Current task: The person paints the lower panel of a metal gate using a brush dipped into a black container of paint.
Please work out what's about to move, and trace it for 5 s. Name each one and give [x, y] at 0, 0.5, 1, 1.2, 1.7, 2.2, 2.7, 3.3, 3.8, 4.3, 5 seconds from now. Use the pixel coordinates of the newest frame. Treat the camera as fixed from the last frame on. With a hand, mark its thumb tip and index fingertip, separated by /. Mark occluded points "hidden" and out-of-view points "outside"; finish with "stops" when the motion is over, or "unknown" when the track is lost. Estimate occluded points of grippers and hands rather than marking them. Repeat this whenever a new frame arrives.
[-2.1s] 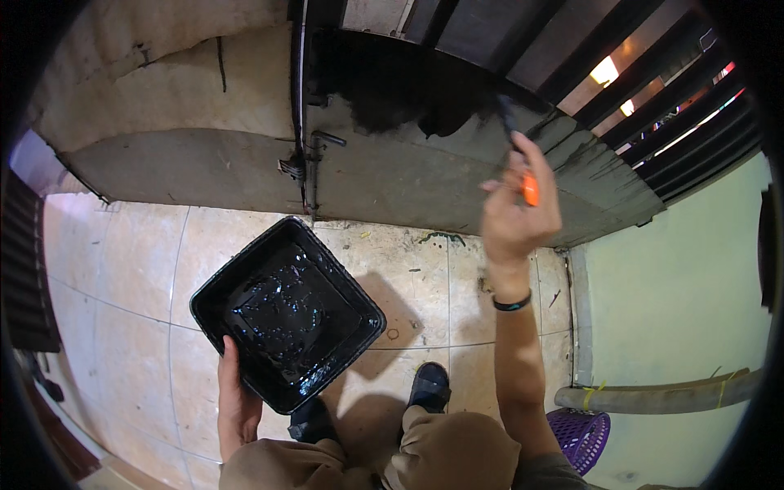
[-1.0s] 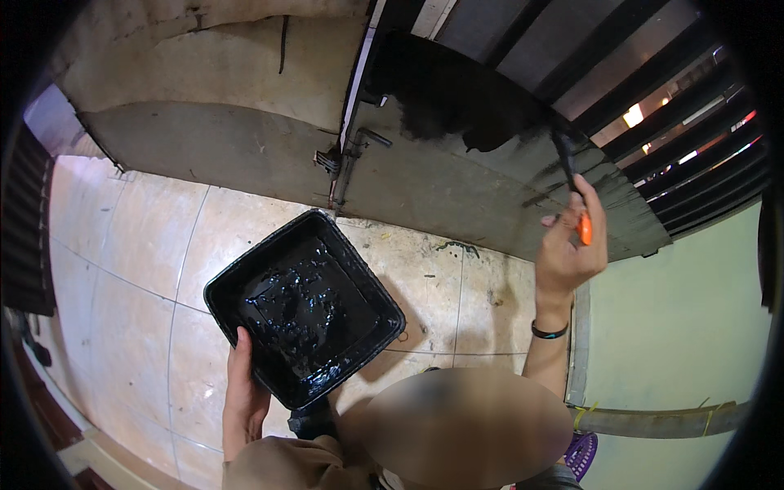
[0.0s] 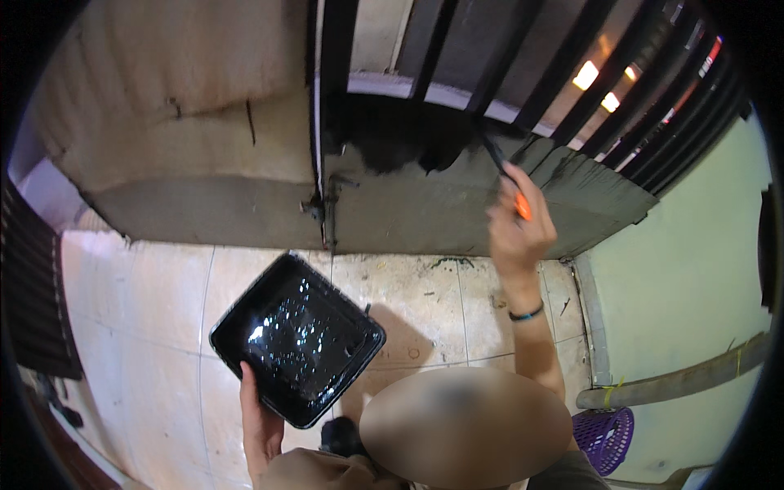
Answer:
black square paint container: [298, 339] [213, 295] [335, 275] [433, 271] [470, 285] [445, 302] [404, 290] [411, 287] [398, 282] stops
paintbrush with orange-tipped handle: [505, 171] [609, 298] [617, 331] [619, 323] [603, 296] [511, 315] [490, 303] [411, 336] [442, 328] [456, 291] [455, 293]
left hand: [239, 363]/[266, 348] [150, 325]/[179, 295] [260, 287]/[285, 260] [397, 249]/[400, 241] [452, 252]/[428, 268] [410, 293]/[392, 291] [357, 288]/[353, 286] [363, 289]/[355, 281] [344, 278]/[352, 277] [336, 285]/[348, 282] [346, 289]/[342, 282]
right hand: [505, 185]/[510, 167] [622, 314]/[615, 303] [639, 349]/[624, 339] [638, 342]/[625, 334] [631, 309]/[616, 301] [516, 317]/[519, 310] [500, 306]/[496, 297] [416, 355]/[407, 336] [445, 342]/[436, 326] [464, 306]/[467, 301] [456, 310]/[453, 291]

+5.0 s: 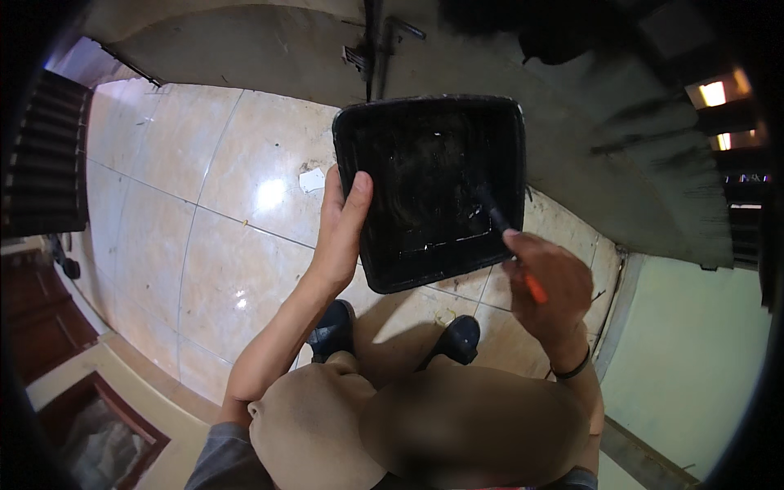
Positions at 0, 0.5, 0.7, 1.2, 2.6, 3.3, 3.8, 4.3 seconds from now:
black square paint container: [432, 190] [418, 182] [415, 180] [414, 173] [312, 204] [312, 204] [290, 204] [264, 218]
paintbrush with orange-tipped handle: [508, 238] [516, 246] [520, 235] [530, 206] [523, 178] [523, 171] [521, 148] [549, 91]
left hand: [359, 171]/[367, 160] [339, 171]/[356, 159] [344, 169]/[356, 160] [351, 162]/[359, 162] [226, 228]/[261, 204] [222, 231]/[262, 206] [201, 238]/[244, 209] [180, 262]/[221, 229]
right hand: [499, 260]/[507, 234] [521, 247]/[524, 235] [534, 238]/[533, 227] [581, 207]/[557, 204] [524, 198]/[528, 182] [515, 192]/[519, 173] [515, 170]/[517, 147] [533, 121]/[538, 96]

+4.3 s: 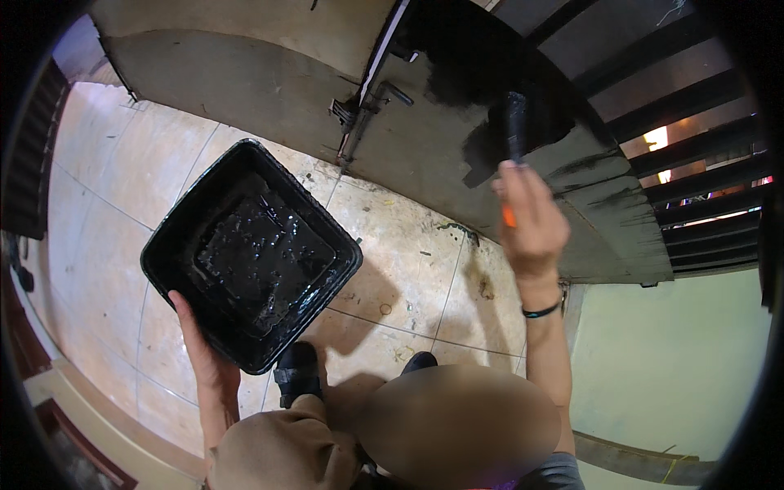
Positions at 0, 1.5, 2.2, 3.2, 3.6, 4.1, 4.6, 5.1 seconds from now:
black square paint container: [251, 255] hidden [199, 257] [217, 239] stops
paintbrush with orange-tipped handle: [513, 158] [423, 176] [576, 174] [584, 200] [583, 219] [567, 234] [604, 217] [579, 240]
right hand: [497, 181]/[505, 163] [424, 197]/[422, 179] [546, 204]/[558, 182] [556, 228]/[577, 216] [566, 234]/[585, 220] [551, 254]/[571, 240] [574, 242]/[600, 230] [566, 258]/[586, 246]

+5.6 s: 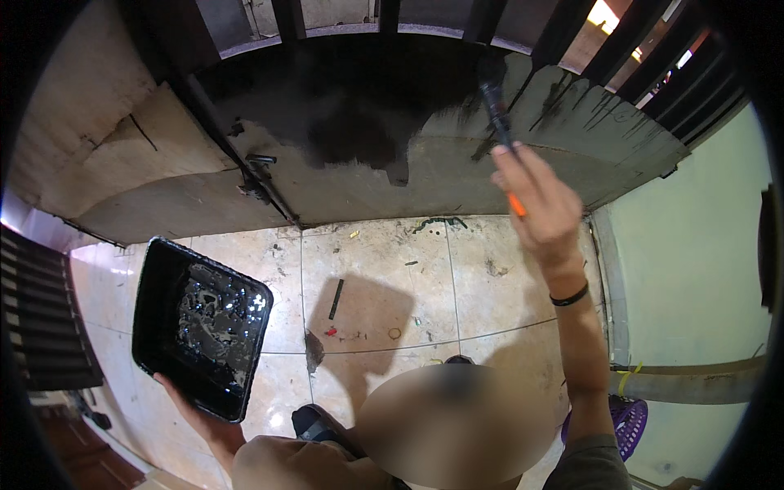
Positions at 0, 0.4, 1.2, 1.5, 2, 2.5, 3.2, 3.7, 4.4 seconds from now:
black square paint container: [202, 328] [202, 327] [195, 332] [193, 338] [189, 347] [189, 348] [193, 342] [222, 318] [242, 306]
paintbrush with orange-tipped handle: [505, 142] [476, 162] [419, 211] [434, 141] [377, 124] [368, 144] [397, 138] [324, 176] [284, 305]
right hand: [498, 187]/[498, 161] [467, 191]/[467, 165] [426, 228]/[419, 211] [435, 181]/[422, 159] [378, 156]/[353, 134] [382, 168]/[360, 148] [401, 181]/[386, 159] [331, 189]/[314, 176] [284, 300]/[283, 296]

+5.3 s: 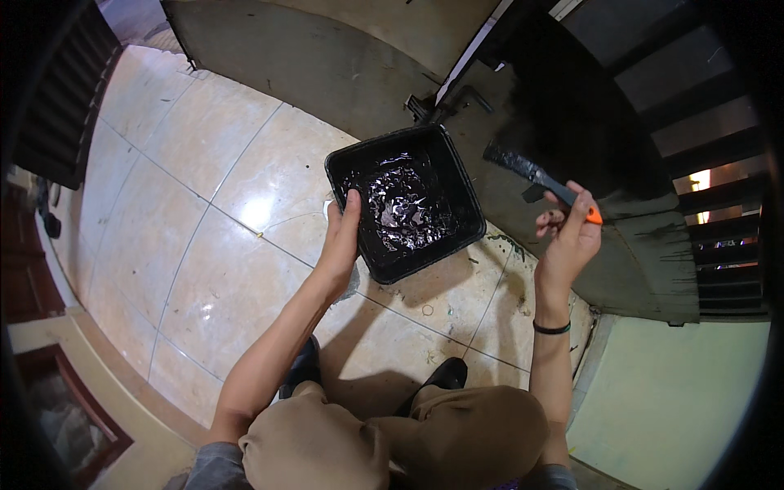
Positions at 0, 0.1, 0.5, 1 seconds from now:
black square paint container: [405, 202] [403, 201] [361, 219] [327, 225]
paintbrush with orange-tipped handle: [543, 181] [548, 173] [554, 152] [490, 181]
left hand: [350, 191]/[359, 195] [347, 190]/[354, 192] [298, 215]/[313, 210] [252, 234]/[284, 225]
right hand: [585, 193]/[567, 185] [574, 176]/[564, 168] [542, 168]/[552, 149] [490, 197]/[495, 181]

